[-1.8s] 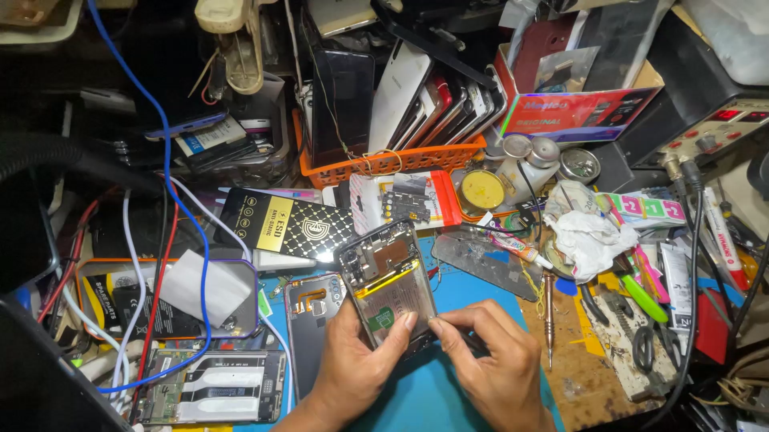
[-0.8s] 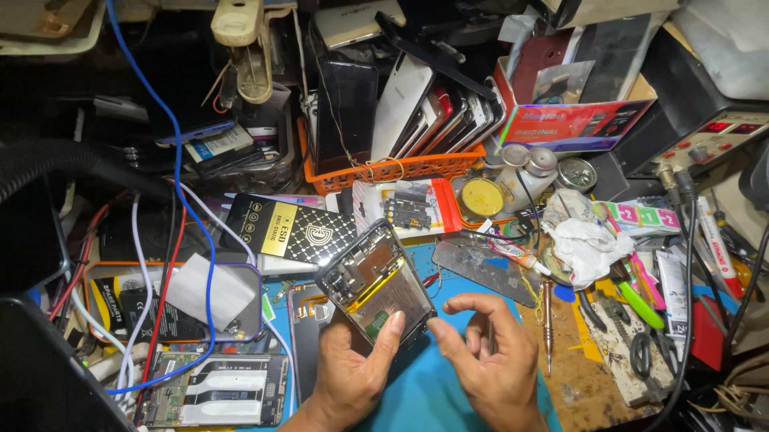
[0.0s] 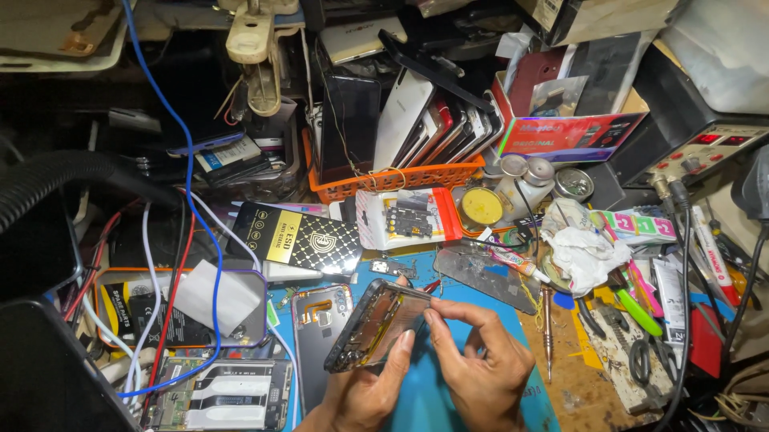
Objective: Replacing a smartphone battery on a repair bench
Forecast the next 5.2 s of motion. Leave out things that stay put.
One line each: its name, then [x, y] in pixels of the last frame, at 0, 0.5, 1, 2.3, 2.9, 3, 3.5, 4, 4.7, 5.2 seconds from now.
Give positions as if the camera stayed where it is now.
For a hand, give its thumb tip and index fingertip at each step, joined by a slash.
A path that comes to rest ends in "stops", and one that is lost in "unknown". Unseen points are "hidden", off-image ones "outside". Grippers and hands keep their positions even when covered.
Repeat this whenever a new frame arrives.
opened smartphone with exposed battery: [377, 326] [382, 326] [355, 295] [376, 313] [357, 290] [361, 292] [378, 308] [379, 301] [366, 290] [369, 302]
small strip of clear film: hidden hidden hidden [423, 312] [423, 312] [423, 312] [422, 311] [424, 311] [501, 345] [568, 395]
left hand: [410, 340]/[404, 292] [411, 338]/[403, 293] [386, 307]/[385, 285] [408, 329]/[415, 304] [386, 306]/[389, 285] [392, 311]/[397, 294] [407, 325]/[413, 299] [409, 322]/[414, 301] [386, 306]/[381, 275] [392, 318]/[374, 268]
right hand: [431, 312]/[442, 308] [432, 316]/[459, 334] [450, 322]/[476, 331] [433, 313]/[432, 317] [437, 310]/[441, 291] [424, 314]/[432, 304] [428, 315]/[430, 322] [430, 325]/[433, 332] [514, 356]/[511, 363] [575, 398]/[592, 420]

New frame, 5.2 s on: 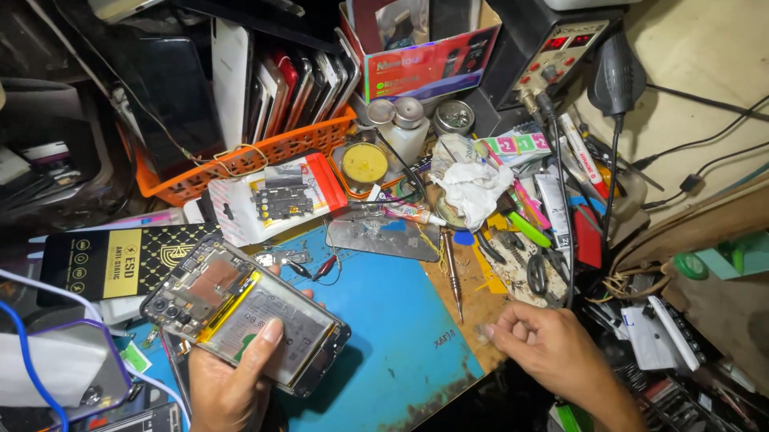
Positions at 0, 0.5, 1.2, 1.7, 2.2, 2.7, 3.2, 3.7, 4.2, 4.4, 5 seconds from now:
opened smartphone with exposed battery: [246, 314] [257, 317] [232, 308] [214, 304] [250, 270] [250, 268] [230, 280] [196, 277] [213, 276] [217, 278] [217, 283]
left hand: [275, 326]/[249, 271] [281, 323]/[285, 279] [265, 304]/[264, 274] [243, 287]/[231, 257] [260, 295]/[246, 265] [146, 286]/[266, 264] [121, 288]/[218, 217] [112, 307]/[196, 218] [141, 313]/[219, 230] [146, 317]/[224, 230] [138, 324]/[223, 232]
right hand: [490, 332]/[507, 346] [502, 285]/[500, 281] [308, 310]/[299, 285] [263, 287]/[260, 279] [293, 251]/[290, 249] [299, 238]/[295, 239] [281, 254]/[277, 247] [242, 331]/[254, 326] [250, 325]/[249, 299] [250, 326]/[254, 303] [249, 325]/[256, 322]

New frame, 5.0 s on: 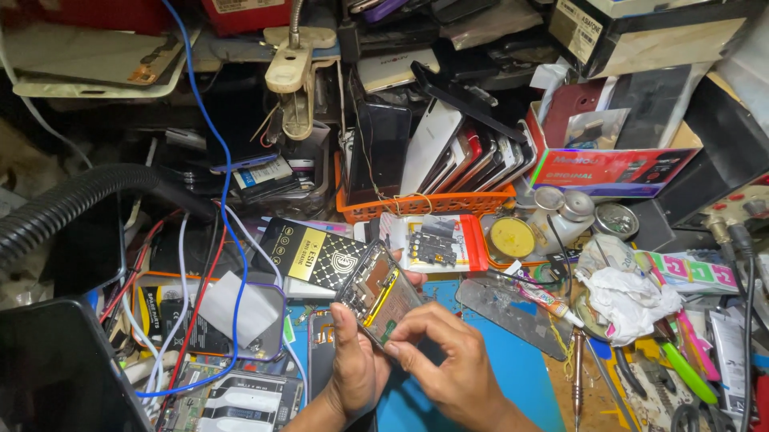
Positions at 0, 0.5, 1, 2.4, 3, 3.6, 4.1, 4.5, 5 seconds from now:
opened smartphone with exposed battery: [381, 298] [375, 299] [381, 304] [399, 307] [399, 307] [400, 309] [390, 298] [412, 287] [428, 355]
left hand: [330, 307]/[395, 259] [322, 303]/[389, 260] [321, 283]/[402, 257] [389, 306]/[419, 262] [343, 264]/[419, 256] [375, 273]/[402, 253] [375, 284]/[420, 259] [328, 269]/[412, 253] [439, 364]/[462, 343]
right hand: [389, 343]/[395, 343] [387, 343]/[393, 324] [413, 320]/[415, 300] [433, 294]/[431, 287] [436, 292]/[430, 284] [435, 296]/[430, 285] [426, 306]/[429, 276] [463, 276]/[466, 259] [436, 315]/[429, 281]

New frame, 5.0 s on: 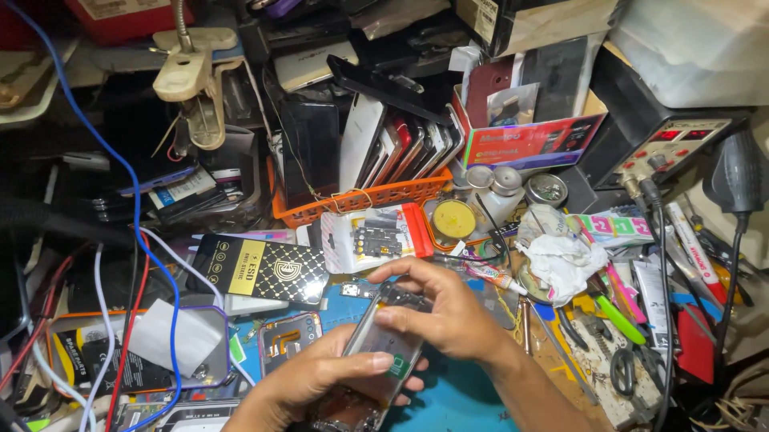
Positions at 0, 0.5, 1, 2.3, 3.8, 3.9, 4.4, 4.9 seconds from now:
opened smartphone with exposed battery: [379, 354] [371, 341] [364, 340] [377, 336] [367, 341] [367, 338] [358, 330] [353, 343]
thin flat metal spudger: [561, 350] [559, 342] [557, 335] [478, 366] [552, 322] [553, 328] [558, 358] [558, 358]
left hand: [388, 361]/[415, 335] [389, 337]/[402, 313] [395, 325]/[367, 281] [405, 337]/[370, 278] [380, 312]/[376, 290] [375, 312]/[374, 287] [358, 305]/[359, 289] [348, 319]/[375, 307]
right hand: [379, 314]/[370, 281] [542, 323]/[550, 314] [582, 370]/[573, 344] [436, 347]/[435, 333] [555, 358]/[555, 332] [552, 364]/[550, 340] [592, 328]/[594, 313] [627, 292]/[622, 279]

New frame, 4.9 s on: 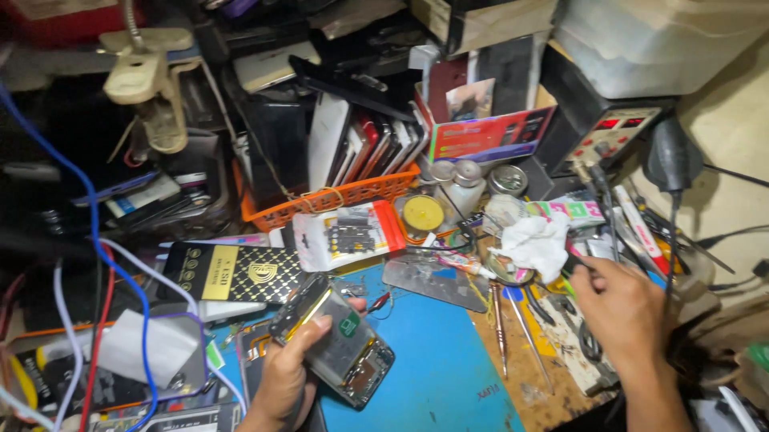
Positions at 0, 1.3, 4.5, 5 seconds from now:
opened smartphone with exposed battery: [333, 341] [323, 341] [341, 307] [342, 332]
black plastic pry card: [576, 264] [353, 298] [373, 290] [376, 296]
left hand: [327, 317]/[353, 304] [315, 319]/[325, 280] unknown
right hand: [585, 271]/[580, 259] [340, 302]/[346, 294] [353, 297]/[352, 276] [349, 304]/[348, 282]

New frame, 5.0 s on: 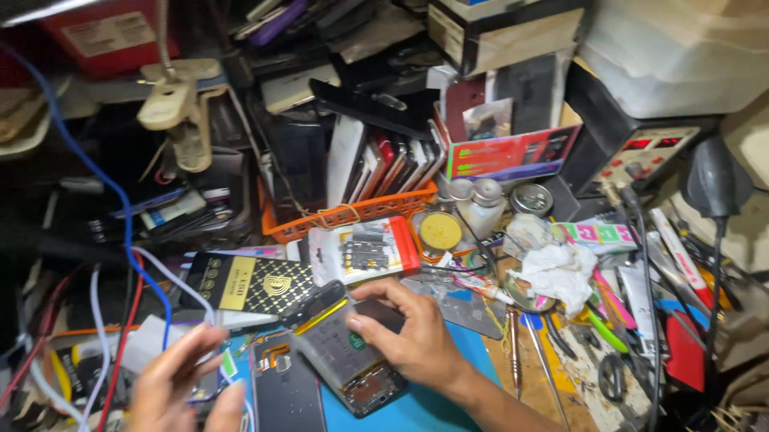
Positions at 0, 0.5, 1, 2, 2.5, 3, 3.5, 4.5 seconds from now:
opened smartphone with exposed battery: [344, 348] [345, 335] [335, 338] [253, 395] [262, 398] [269, 346] [323, 323] [345, 314]
black plastic pry card: [379, 314] [389, 306] [388, 306] [372, 321] [294, 281] [337, 263] [373, 291] [385, 284]
left hand: [236, 383]/[202, 326] [334, 292]/[332, 273] [330, 306]/[341, 276] [234, 337]/[254, 323] [228, 341]/[258, 317] [256, 290]/[288, 284] [314, 281]/[329, 259] [343, 274]/[356, 252]
right hand: [351, 321]/[352, 299] [366, 307]/[376, 291] [373, 305]/[377, 300] [348, 325]/[339, 302] [277, 311]/[273, 266] [323, 268]/[329, 258] [353, 289]/[359, 278] [367, 279]/[368, 272]

